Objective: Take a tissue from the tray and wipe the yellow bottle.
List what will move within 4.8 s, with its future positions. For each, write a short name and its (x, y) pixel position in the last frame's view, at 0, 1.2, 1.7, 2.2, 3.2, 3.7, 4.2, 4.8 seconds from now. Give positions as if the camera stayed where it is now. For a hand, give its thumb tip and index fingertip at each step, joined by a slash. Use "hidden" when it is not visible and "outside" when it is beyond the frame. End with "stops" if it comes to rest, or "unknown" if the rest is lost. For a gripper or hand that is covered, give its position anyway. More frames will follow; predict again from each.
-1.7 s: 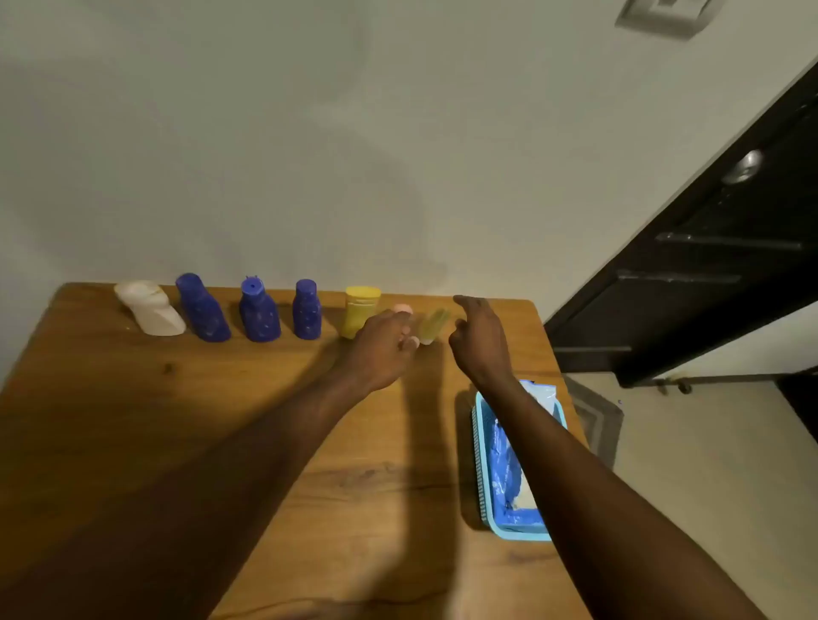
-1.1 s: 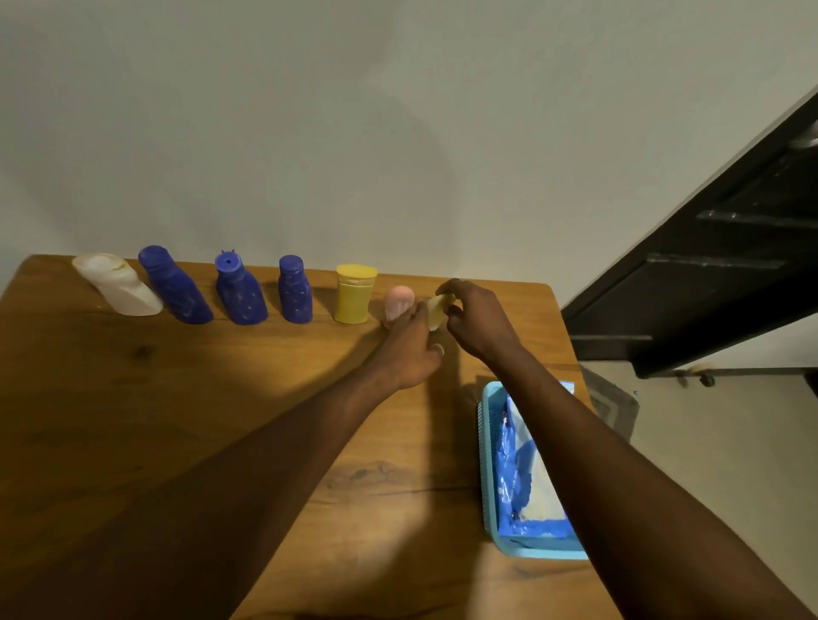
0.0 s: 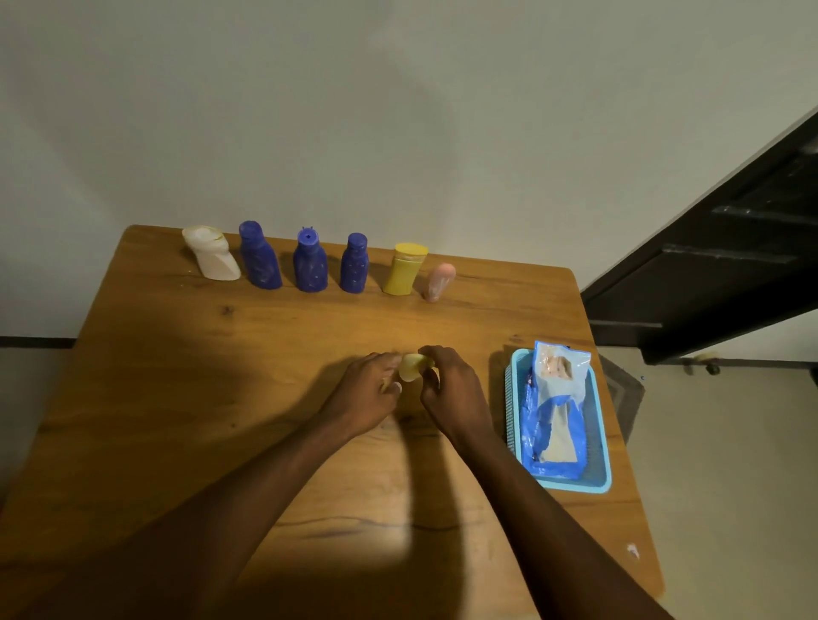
small pale yellow bottle with white cap: (410, 367) (417, 370) (417, 370) (417, 370) (417, 370) (414, 377) (364, 400) (320, 402)
white tissue: (559, 437) hidden (550, 448) (528, 504) (415, 484) (451, 395) (399, 414) (319, 396)
left hand: (397, 384)/(402, 353) (518, 433)/(527, 413) (527, 424)/(541, 412) (525, 498)/(524, 451) (403, 480)/(425, 453) (417, 379)/(412, 343) (369, 399)/(365, 381) (322, 392)/(325, 373)
right hand: (429, 378)/(420, 353) (563, 435)/(560, 421) (555, 437)/(557, 428) (548, 478)/(561, 482) (409, 456)/(402, 446) (465, 366)/(457, 378) (409, 375)/(416, 381) (339, 392)/(330, 374)

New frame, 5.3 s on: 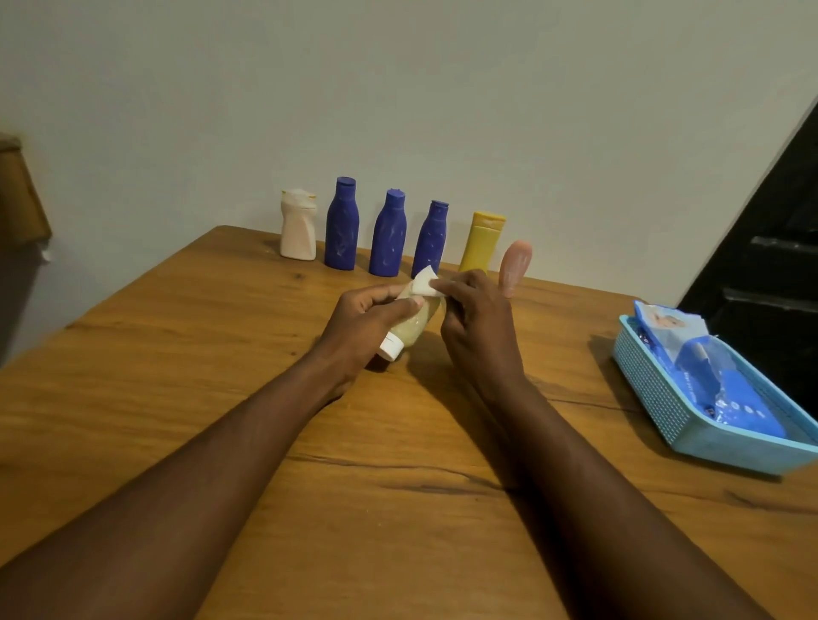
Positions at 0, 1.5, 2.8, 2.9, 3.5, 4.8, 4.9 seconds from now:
small pale yellow bottle with white cap: (408, 326) (393, 292) (411, 323) (402, 314) (410, 321) (387, 305) (387, 305)
white tissue: (424, 284) (385, 313) (430, 280) (427, 321) (428, 290) (384, 340) (393, 333)
left hand: (419, 300)/(420, 287) (386, 282)/(389, 277) (411, 297)/(423, 284) (404, 292)/(414, 282) (410, 296)/(425, 282) (381, 289)/(379, 282) (382, 290)/(379, 285)
right hand: (445, 301)/(434, 280) (387, 319)/(383, 311) (431, 302)/(425, 281) (410, 317)/(400, 303) (434, 299)/(426, 281) (402, 341)/(382, 336) (407, 335)/(389, 326)

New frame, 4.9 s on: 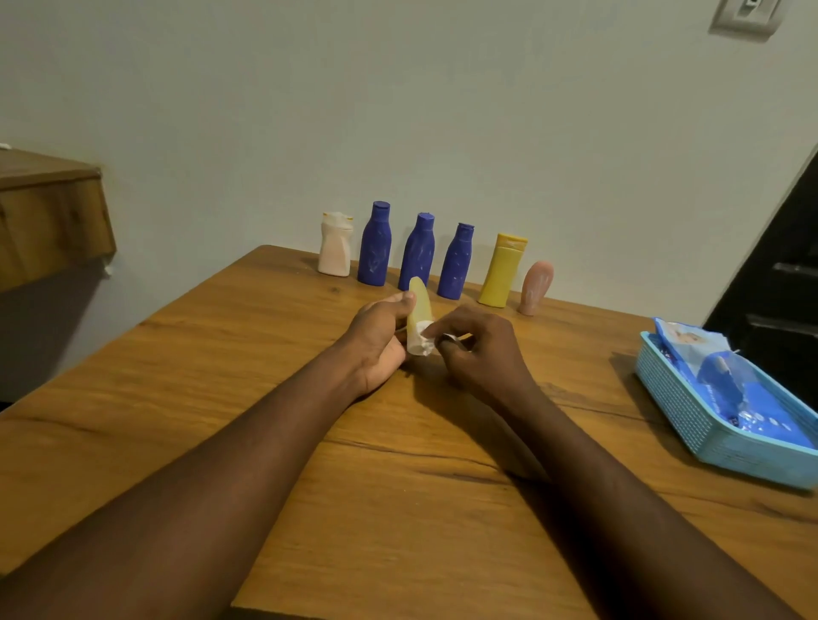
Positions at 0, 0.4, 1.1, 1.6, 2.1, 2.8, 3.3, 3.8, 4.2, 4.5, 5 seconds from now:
small pale yellow bottle with white cap: (419, 313) (421, 305) (426, 305) (447, 336) (435, 329) (442, 330) (425, 314) (423, 314) (414, 309) (417, 310) (420, 312)
white tissue: (426, 337) (412, 341) (421, 332) (463, 309) (458, 371) (472, 352) (456, 371) (460, 376) (438, 357) (447, 367) (451, 370)
left hand: (415, 300)/(411, 297) (422, 303)/(420, 297) (424, 303)/(425, 303) (448, 320)/(451, 315) (438, 312)/(443, 308) (436, 314)/(444, 312) (414, 304)/(426, 309) (414, 302)/(424, 305) (410, 296)/(418, 298) (413, 301)/(416, 295) (419, 307)/(417, 293)
right hand: (438, 340)/(422, 330) (418, 351)/(405, 344) (432, 340)/(420, 335) (472, 312)/(462, 297) (445, 326)/(437, 321) (471, 314)/(465, 300) (438, 335)/(428, 327) (438, 334)/(427, 322) (426, 344)/(408, 335) (436, 327)/(422, 317) (439, 324)/(426, 316)

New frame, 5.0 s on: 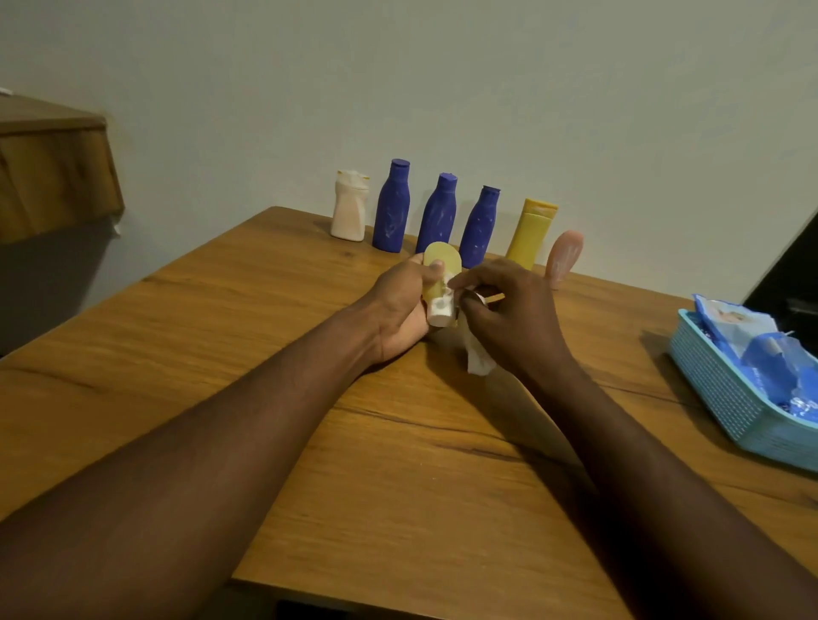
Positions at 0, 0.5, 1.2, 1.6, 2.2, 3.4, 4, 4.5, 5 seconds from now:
small pale yellow bottle with white cap: (440, 279) (440, 274) (421, 272) (425, 275) (429, 276) (436, 268) (449, 274) (454, 273) (457, 275)
white tissue: (473, 341) (460, 312) (460, 326) (450, 282) (449, 294) (466, 282) (469, 265) (471, 277) (483, 308)
left hand: (440, 272)/(437, 259) (450, 274)/(447, 258) (441, 242)/(430, 264) (443, 242)/(432, 267) (449, 243)/(430, 269) (439, 249)/(416, 250) (457, 259)/(435, 255) (465, 261)/(448, 256) (466, 259)/(450, 253)
right hand: (461, 291)/(448, 281) (459, 292)/(450, 288) (444, 303)/(432, 286) (450, 296)/(441, 283) (442, 313)/(433, 301) (467, 301)/(460, 281) (469, 290)/(460, 272) (476, 278)/(471, 267) (481, 270)/(476, 265)

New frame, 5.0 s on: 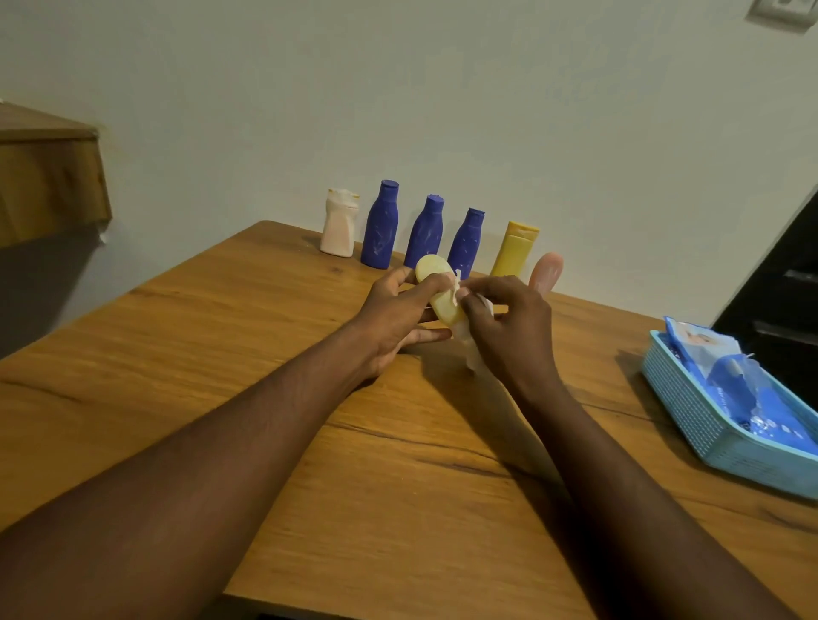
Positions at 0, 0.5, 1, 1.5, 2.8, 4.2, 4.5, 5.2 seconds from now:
small pale yellow bottle with white cap: (442, 294) (454, 296) (462, 297) (449, 302) (452, 302) (455, 304) (460, 315) (457, 312)
white tissue: (467, 326) (468, 318) (481, 328) (471, 344) (470, 339) (482, 300) (485, 321) (485, 321)
left hand: (450, 279)/(436, 272) (448, 261)/(448, 267) (458, 276)/(462, 278) (447, 276)/(454, 281) (453, 284)/(455, 283) (470, 318)/(461, 289) (474, 332)/(470, 293) (467, 322)/(473, 298)
right hand: (464, 289)/(460, 284) (467, 278)/(461, 274) (488, 274)/(483, 266) (469, 290)/(460, 284) (484, 294)/(483, 284) (485, 284)/(473, 264) (492, 287)/(480, 268) (502, 282)/(483, 265)

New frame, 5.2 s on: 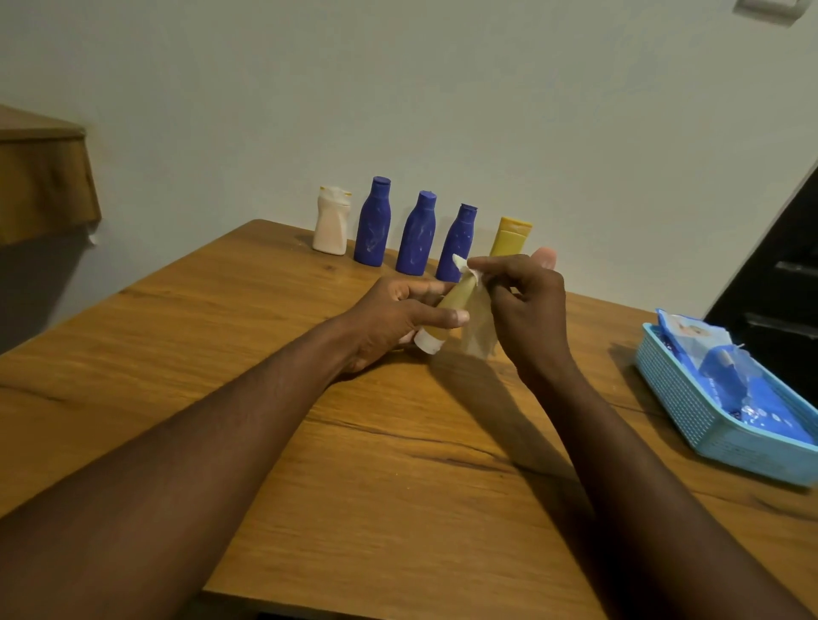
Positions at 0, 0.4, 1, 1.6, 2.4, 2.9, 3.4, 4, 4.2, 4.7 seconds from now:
small pale yellow bottle with white cap: (450, 307) (446, 298) (425, 276) (424, 285) (454, 308) (452, 300) (445, 295) (441, 279) (437, 276) (431, 266)
white tissue: (478, 316) (464, 332) (429, 342) (435, 344) (481, 330) (472, 327) (481, 308) (458, 329) (450, 334) (447, 345)
left hand: (460, 317)/(466, 293) (450, 285)/(459, 290) (423, 267)/(422, 273) (422, 277)/(418, 282) (455, 293)/(455, 295) (462, 287)/(458, 280) (466, 297)/(451, 269) (445, 280)/(441, 267) (438, 275)/(433, 264) (441, 278)/(434, 277)
right hand: (495, 276)/(475, 260) (477, 293)/(468, 274) (451, 304)/(446, 291) (446, 306)/(445, 292) (482, 280)/(477, 269) (482, 279)/(477, 265) (483, 278)/(469, 263) (461, 284)/(452, 269) (455, 289)/(448, 272) (442, 301)/(430, 286)

